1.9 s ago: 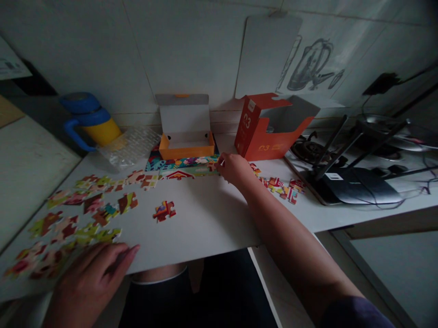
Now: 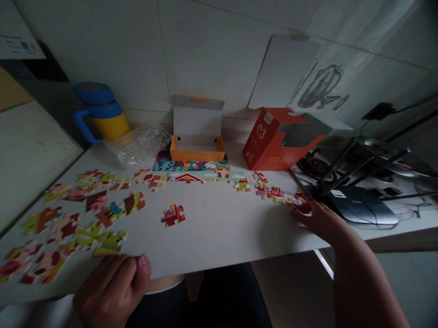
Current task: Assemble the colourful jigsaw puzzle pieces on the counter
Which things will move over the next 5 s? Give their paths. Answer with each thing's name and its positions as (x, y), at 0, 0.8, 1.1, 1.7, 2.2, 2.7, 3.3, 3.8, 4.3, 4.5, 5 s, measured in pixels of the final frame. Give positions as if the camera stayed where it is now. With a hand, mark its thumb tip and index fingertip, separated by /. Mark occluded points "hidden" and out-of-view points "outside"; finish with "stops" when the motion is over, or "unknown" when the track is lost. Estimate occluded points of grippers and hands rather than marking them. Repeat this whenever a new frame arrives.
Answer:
red and orange striped puzzle piece: (296, 208) (220, 194) (185, 183) (189, 186) (186, 188) stops
right hand: (292, 211)/(301, 213) (223, 199)/(221, 193) (194, 188)/(192, 181) (192, 192)/(195, 184) (193, 191)/(187, 188) (194, 193)/(186, 188) (193, 192)/(187, 184) (195, 192)/(187, 182) (193, 191)/(187, 186) stops

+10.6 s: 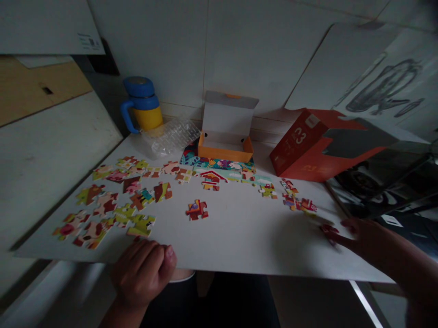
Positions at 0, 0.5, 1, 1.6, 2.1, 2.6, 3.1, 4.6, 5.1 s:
red puzzle piece with purple spot: (197, 210) (197, 210) (197, 211) (206, 203) (210, 199) stops
red puzzle piece with white crossed window: hidden hidden (278, 198) (244, 177) (236, 180) stops
left hand: (169, 245)/(165, 264) (172, 240)/(166, 258) (194, 223)/(194, 208) (203, 212)/(201, 201) (208, 208)/(204, 197) (211, 205)/(207, 195) (210, 203)/(211, 190) (211, 203)/(216, 190) (211, 204)/(214, 190)

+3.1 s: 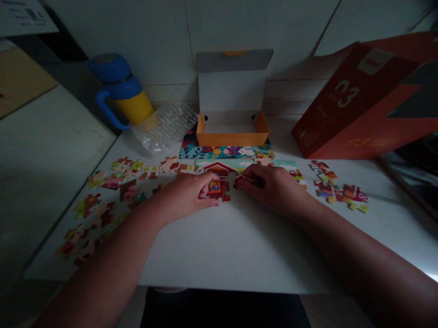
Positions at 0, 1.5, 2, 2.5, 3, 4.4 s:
red puzzle piece with white crossed window: (244, 181) (244, 182) (244, 183) (244, 183) (238, 184) (195, 182)
left hand: (217, 203)/(218, 186) (219, 203)/(224, 186) (219, 204)/(222, 186) (220, 203)/(217, 192) (228, 197)/(225, 191) (196, 179)/(193, 178)
right hand: (241, 183)/(246, 185) (241, 184)/(246, 186) (241, 185)/(245, 186) (241, 185)/(245, 186) (236, 192)/(239, 190) (241, 199)/(237, 201)

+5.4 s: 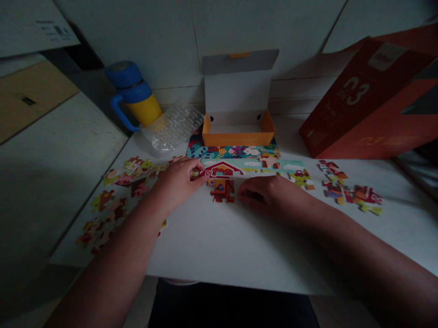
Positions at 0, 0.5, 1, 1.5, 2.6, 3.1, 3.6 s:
left hand: (206, 175)/(204, 173) (192, 168)/(195, 169) (204, 173)/(206, 170) (214, 186)/(216, 175) (213, 183)/(213, 178) (210, 179)/(211, 174) (208, 174)/(208, 170)

